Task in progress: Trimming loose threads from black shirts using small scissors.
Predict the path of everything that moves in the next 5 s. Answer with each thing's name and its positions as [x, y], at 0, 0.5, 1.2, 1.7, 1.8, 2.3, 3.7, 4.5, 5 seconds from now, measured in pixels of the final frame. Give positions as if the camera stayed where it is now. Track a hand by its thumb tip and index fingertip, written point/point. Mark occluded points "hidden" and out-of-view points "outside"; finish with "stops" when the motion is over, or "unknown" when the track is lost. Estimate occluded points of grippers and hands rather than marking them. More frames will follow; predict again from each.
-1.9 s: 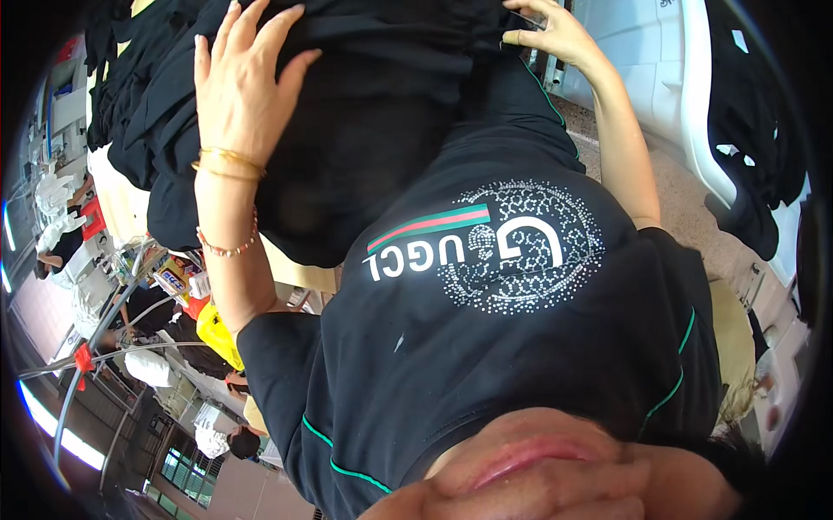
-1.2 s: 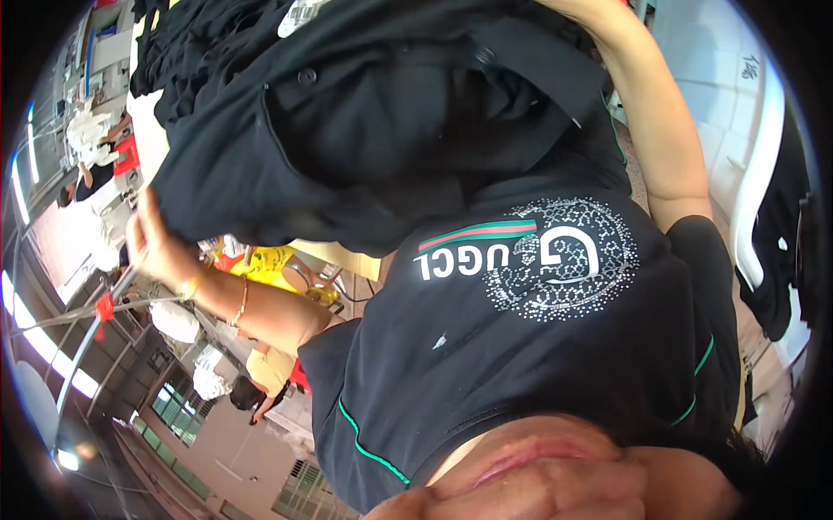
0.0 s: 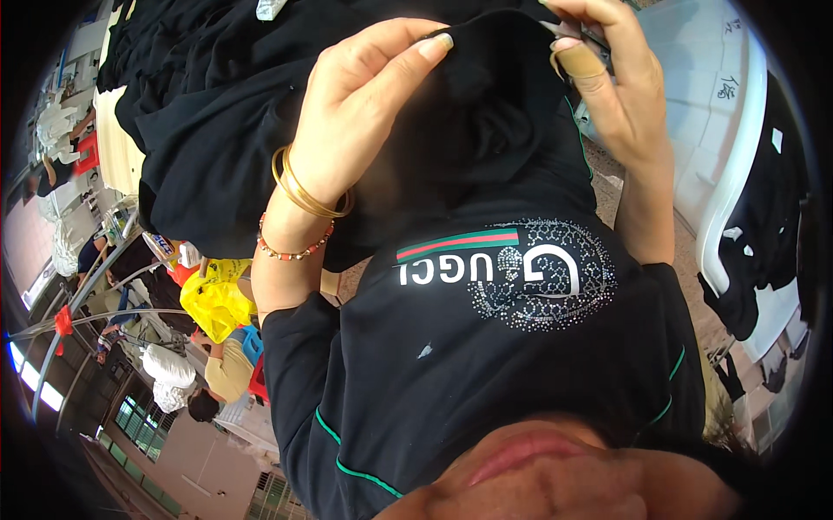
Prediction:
black buttoned garment: [416, 136] [427, 143] [434, 148] [424, 135] [428, 136] [413, 149] [391, 143] [384, 144] [284, 158]
small thread scissors: [568, 31] [504, 52] [499, 57] [482, 58] [479, 58] [461, 60] [371, 66] [379, 49] outside
left hand: [434, 51]/[452, 35] [414, 44]/[439, 33] [440, 61]/[477, 67] [382, 74]/[380, 50] [369, 78]/[371, 53] [369, 62]/[389, 43] [305, 48]/[309, 5] [327, 108]/[319, 37] unknown
right hand: [538, 47]/[548, 5] [487, 71]/[478, 15] [502, 72]/[485, 29] [592, 59]/[601, 52] [559, 38]/[568, 33] [450, 86]/[417, 25] [365, 88]/[326, 46] [400, 59]/[362, 34] outside

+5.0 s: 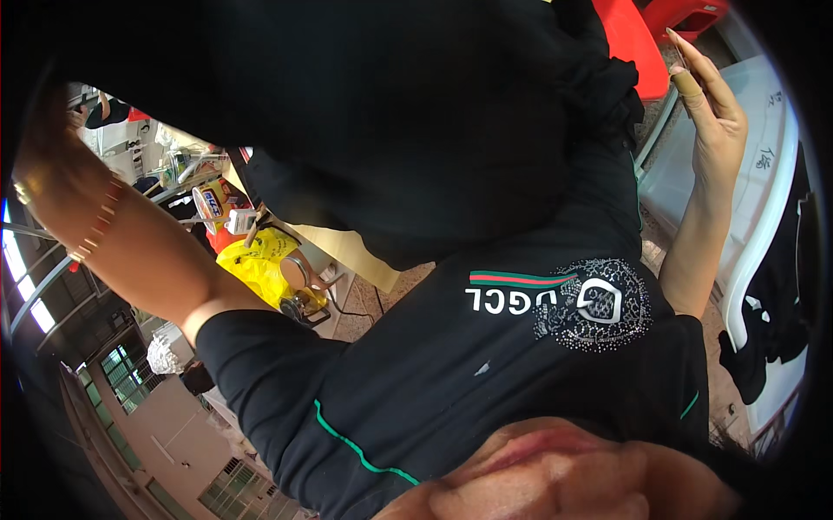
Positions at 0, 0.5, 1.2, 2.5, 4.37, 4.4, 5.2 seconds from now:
black buttoned garment: [397, 117] [456, 94] [442, 125] [468, 122] [490, 146] [490, 148] [468, 167]
small thread scissors: [682, 60] [667, 92] [591, 151] [611, 72] [618, 166] [619, 161] [575, 122]
left hand: outside outside [239, 165]/[254, 163] [421, 210]/[431, 194] [461, 140]/[436, 130] [482, 125]/[455, 112] [429, 89]/[429, 70]
right hand: [692, 90]/[694, 59] [651, 98]/[653, 68] [558, 167]/[551, 154] [578, 70]/[576, 55] [599, 183]/[587, 168] [598, 174]/[586, 160] [537, 140]/[543, 96]

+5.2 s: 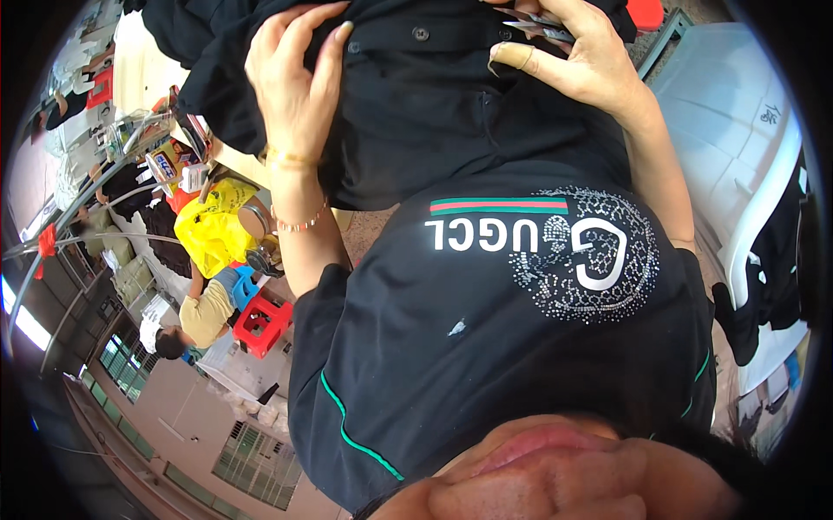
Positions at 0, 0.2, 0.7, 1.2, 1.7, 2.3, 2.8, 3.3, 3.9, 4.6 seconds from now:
black buttoned garment: [416, 104] [408, 106] [464, 113] [449, 103] stops
small thread scissors: [541, 26] [531, 17] [533, 15] [501, 17] [489, 24] [482, 26] stops
left hand: [344, 28]/[338, 6] [335, 23]/[328, 6] [438, 84]/[438, 77] [414, 43]/[393, 13] [411, 46]/[411, 26] stops
right hand: [495, 55]/[491, 1] [481, 39]/outside [489, 25]/outside [485, 29]/outside [484, 41]/[450, 0] [479, 46]/[441, 5] [477, 48]/[439, 5] [472, 48]/[436, 6] unknown

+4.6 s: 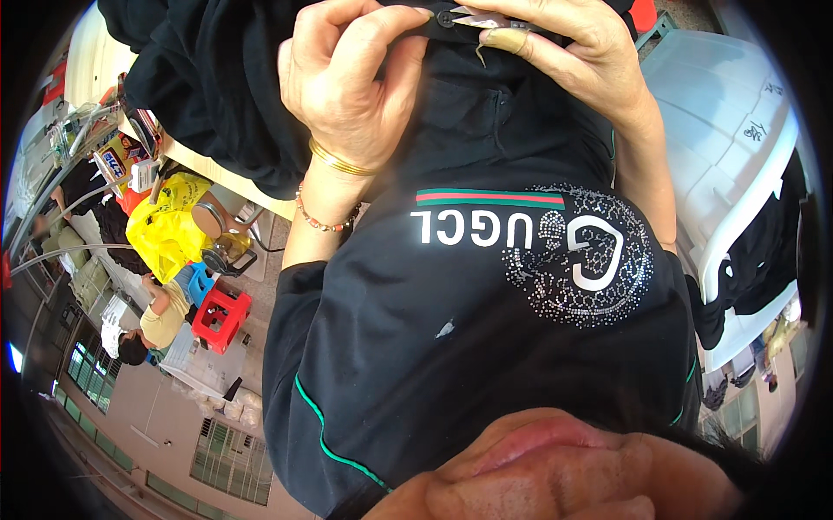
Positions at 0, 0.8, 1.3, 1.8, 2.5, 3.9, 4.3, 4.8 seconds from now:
black buttoned garment: [449, 97] [456, 102] [457, 100] [469, 102] [455, 97] [447, 102] [405, 105] [407, 108]
small thread scissors: [498, 21] [498, 20] [485, 19] [483, 19] [484, 21] [464, 23] outside [510, 9]
left hand: [406, 30]/[410, 13] [408, 28]/[415, 9] [415, 33]/[412, 8] [442, 49]/[460, 34] [412, 23]/[403, 14] [398, 23]/[388, 11] [293, 45]/[228, 32] [369, 58]/[337, 18]
right hand: [489, 40]/outside [489, 40]/outside [479, 33]/outside [476, 34]/outside [482, 42]/outside [473, 37]/[461, 8] [516, 24]/outside [490, 34]/outside

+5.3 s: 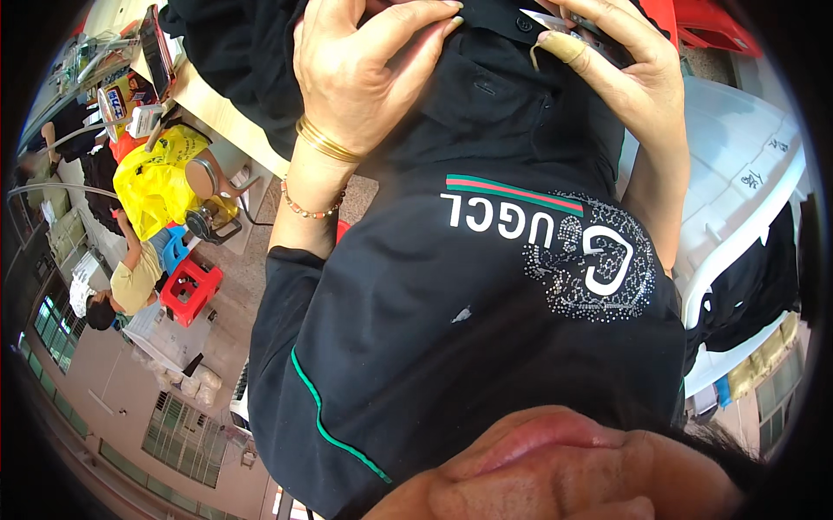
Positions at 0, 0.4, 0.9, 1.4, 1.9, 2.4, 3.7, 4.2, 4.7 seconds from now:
black buttoned garment: [462, 91] [449, 97] [455, 95] [451, 93] [446, 94] [444, 97] [444, 95] [477, 84] [539, 98]
small thread scissors: [565, 26] [514, 30] [525, 32] [528, 33] [504, 21] [498, 28] [489, 28] hidden hidden
left hand: [440, 24]/outside [448, 30]/[434, 1] [439, 30]/[441, 10] [432, 26]/[432, 14] [418, 20]/[409, 9] [409, 19]/[403, 2] [437, 33]/[421, 15] [429, 32]/[415, 3] [550, 55]/[578, 46]
right hand: [539, 46]/outside [507, 53]/outside [513, 52]/[500, 4] [515, 54]/[501, 5] [502, 50]/outside [490, 49]/[470, 1] [488, 50]/[460, 2] [579, 12]/outside [670, 68]/[676, 33]

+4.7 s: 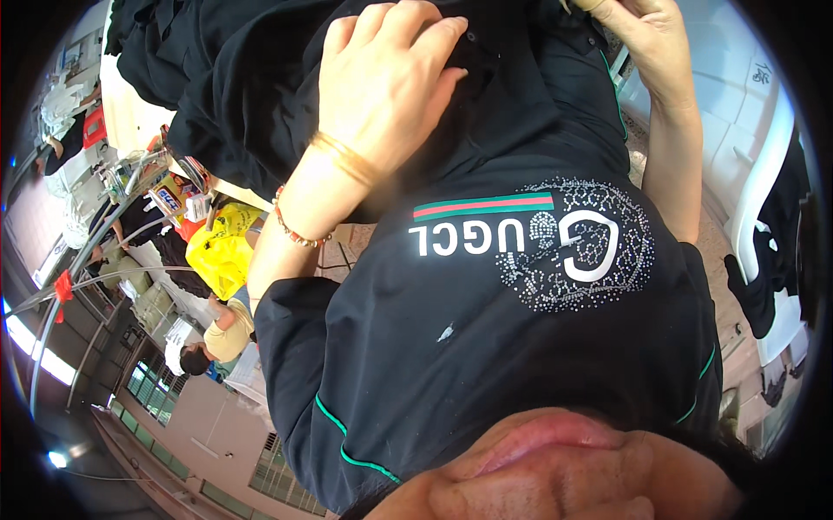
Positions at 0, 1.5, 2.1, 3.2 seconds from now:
black buttoned garment: [462, 97] [434, 72] [423, 90] [399, 107]
left hand: [453, 53]/[466, 31] outside [396, 42]/[405, 4] [357, 76]/[365, 42]
right hand: outside [507, 16]/outside outside [438, 21]/outside

